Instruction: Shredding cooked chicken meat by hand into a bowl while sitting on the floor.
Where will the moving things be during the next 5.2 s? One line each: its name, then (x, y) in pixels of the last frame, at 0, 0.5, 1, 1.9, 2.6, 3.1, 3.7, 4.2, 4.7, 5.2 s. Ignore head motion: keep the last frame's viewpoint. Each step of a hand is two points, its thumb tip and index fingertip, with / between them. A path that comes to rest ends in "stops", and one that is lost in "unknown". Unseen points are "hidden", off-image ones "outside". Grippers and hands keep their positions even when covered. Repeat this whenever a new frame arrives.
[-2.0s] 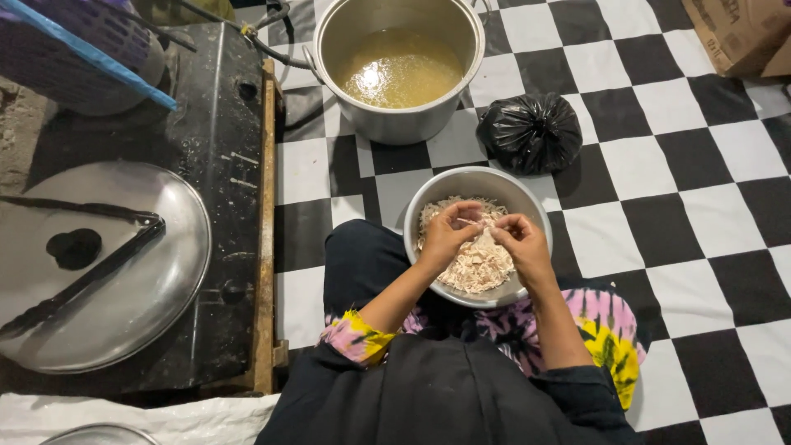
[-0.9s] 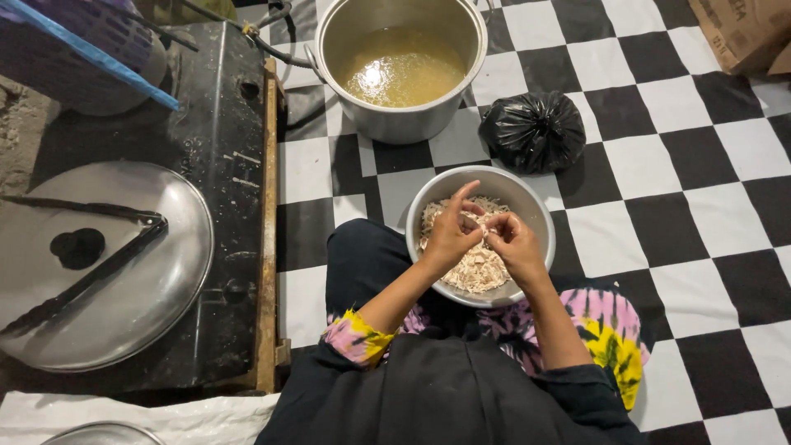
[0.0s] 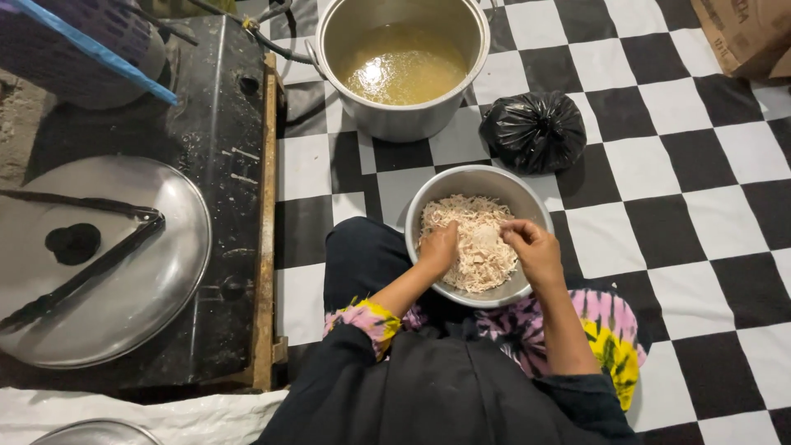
small piece of cooked chicken: hidden (475, 239) (479, 235) hidden (467, 223) (479, 238) (485, 239) (477, 244) (481, 239) (485, 243)
left hand: (454, 242)/(454, 229) (471, 238)/(473, 222) (480, 239)/(477, 221) (461, 239)/(463, 232) (468, 223)/(461, 200) (479, 244)/(465, 206) (480, 241)/(468, 209) (478, 242)/(463, 206) stops
right hand: (503, 236)/(502, 228) (478, 253)/(486, 239) (483, 242)/(486, 232) (484, 223)/(486, 216) (469, 229)/(471, 220) (485, 247)/(486, 239) (495, 244)/(493, 237) (482, 248)/(484, 245) (484, 247)/(486, 242) (492, 251)/(494, 243)

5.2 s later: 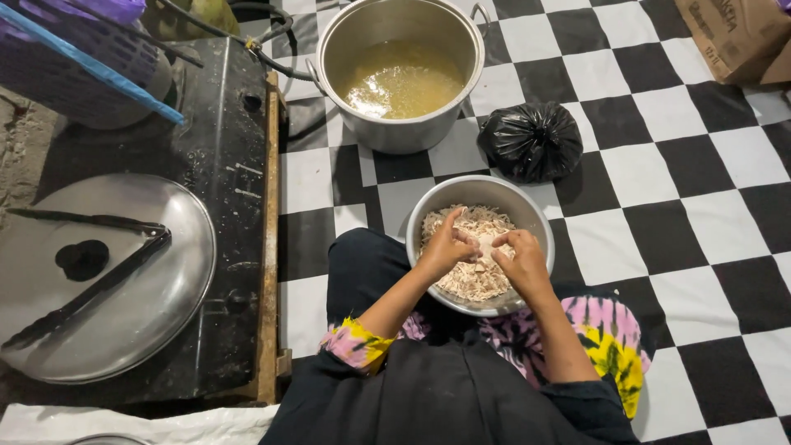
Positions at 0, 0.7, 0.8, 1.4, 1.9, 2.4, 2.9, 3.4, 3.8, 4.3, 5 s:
left hand: (475, 250)/(459, 208) (491, 254)/(473, 212) (487, 248)/(466, 208) (484, 244)/(468, 199) (486, 248)/(470, 199) (485, 246)/(470, 196) (486, 245)/(469, 197) (487, 244)/(468, 196) (482, 248)/(466, 199) (485, 242)/(463, 199) (488, 249)/(471, 205)
right hand: (492, 256)/(495, 248) (496, 240)/(494, 230) (499, 243)/(500, 226) (510, 242)/(507, 237) (514, 243)/(503, 237) (512, 240)/(506, 233) (505, 242)/(505, 231) (507, 239)/(503, 232) (509, 236)/(516, 226) (486, 247)/(496, 233) (493, 248)/(501, 230)

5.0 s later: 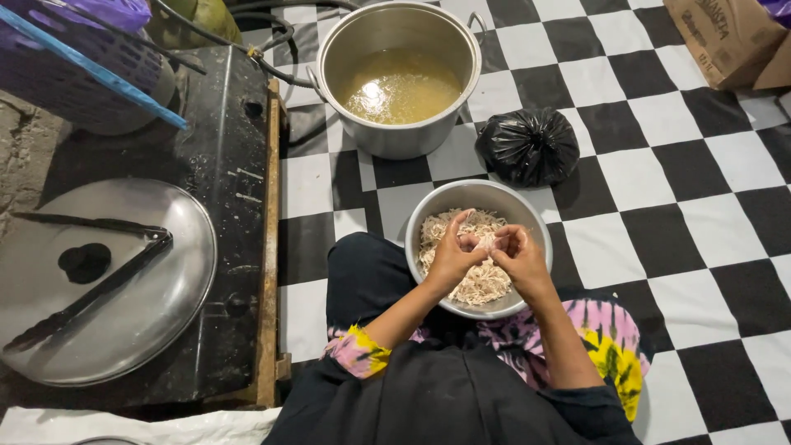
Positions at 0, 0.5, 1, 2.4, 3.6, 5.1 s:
right hand: (491, 253)/(498, 235) (495, 252)/(495, 241) (503, 249)/(495, 240) (508, 247)/(502, 240) (506, 248)/(502, 240) (492, 248)/(494, 237)

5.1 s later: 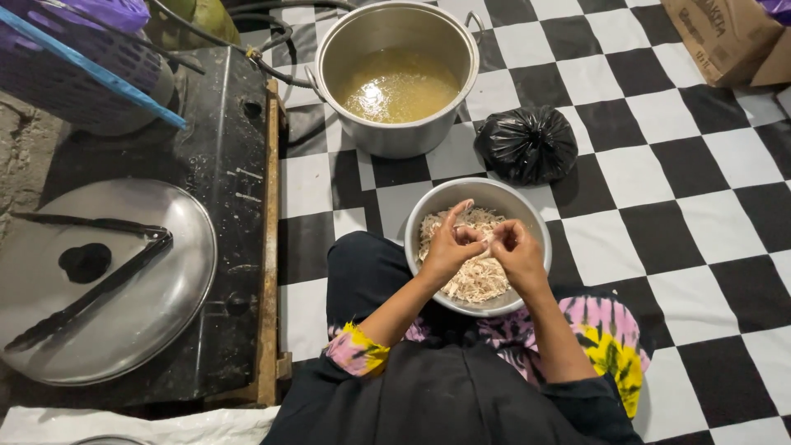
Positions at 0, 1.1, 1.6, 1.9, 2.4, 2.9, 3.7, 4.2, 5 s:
left hand: (484, 248)/(467, 200) (479, 247)/(480, 228) (490, 244)/(494, 221) (466, 242)/(475, 236) (470, 254)/(466, 225) (456, 272)/(460, 260) (470, 274)/(484, 261) (457, 248)/(469, 232) (489, 250)/(484, 216)
right hand: (493, 246)/(495, 235) (526, 245)/(527, 243) (537, 251)/(537, 251) (498, 253)/(497, 249) (471, 254)/(472, 245) (487, 255)/(491, 252) (499, 264)/(500, 258) (505, 254)/(504, 245) (493, 252)/(493, 240)

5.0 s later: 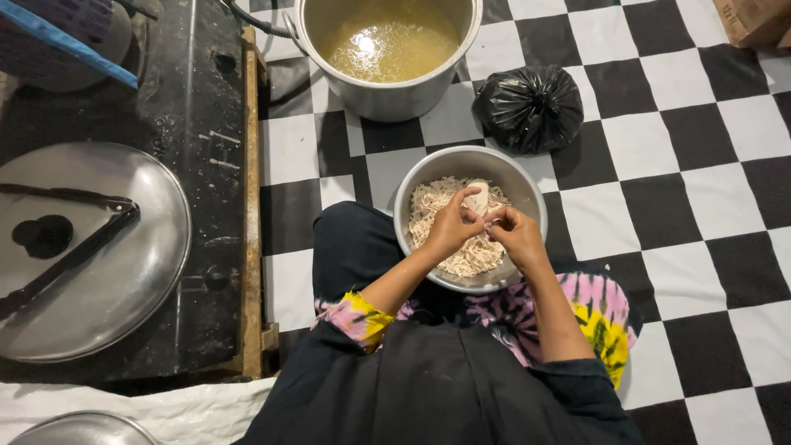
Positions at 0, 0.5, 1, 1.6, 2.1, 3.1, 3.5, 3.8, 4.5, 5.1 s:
large chunk of cooked chicken: (477, 197) (477, 197) (477, 197) (465, 183) (489, 209) (475, 213) (482, 221) (504, 223) (499, 250) (499, 250)
thin strip of cooked chicken: hidden hidden hidden hidden hidden hidden hidden (459, 199) (480, 209) (481, 208)
left hand: (484, 229)/(479, 192) (469, 247)/(484, 226) (448, 206)/(454, 197) (453, 192)/(461, 175) (472, 203)/(478, 193) (471, 225)/(466, 193) (470, 220)/(461, 194) (455, 206)/(453, 190) (480, 223)/(482, 199) (471, 205)/(451, 173)
right hand: (488, 231)/(488, 217) (479, 235)/(484, 229) (500, 224)/(498, 220) (456, 203)/(470, 191) (491, 223)/(498, 201) (475, 226)/(483, 201) (487, 222)/(486, 204) (506, 228)/(505, 210) (481, 214)/(492, 198) (503, 217)/(512, 196)

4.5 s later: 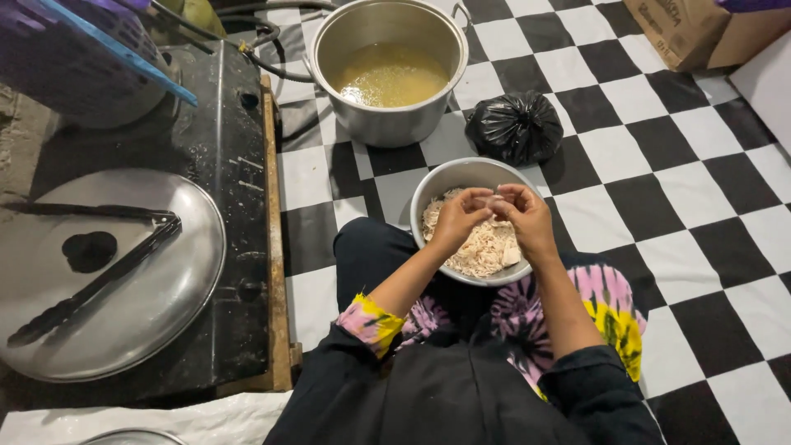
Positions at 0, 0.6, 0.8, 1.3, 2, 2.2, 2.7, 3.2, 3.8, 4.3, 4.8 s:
thin strip of cooked chicken: (491, 200) (492, 198) (464, 175) (490, 185) (494, 191) (485, 188) (495, 198) (495, 197) (498, 197) hidden hidden
left hand: (491, 213)/(491, 192) (483, 195)/(462, 170) (466, 184)/(444, 160) (488, 191)/(463, 157) (494, 196)/(465, 158) (486, 194)/(460, 158) (484, 199)/(458, 159) (491, 199)/(466, 158) (491, 197)/(464, 153) (495, 191)/(468, 147) (494, 213)/(504, 211)
right hand: (493, 202)/(501, 189) (512, 206)/(518, 186) (531, 204)/(525, 191) (491, 199)/(498, 182) (500, 200)/(503, 186) (505, 197)/(504, 196) (510, 202)/(514, 185) (501, 205)/(504, 193) (510, 200)/(510, 188) (508, 197)/(512, 183) (527, 193)/(530, 182)

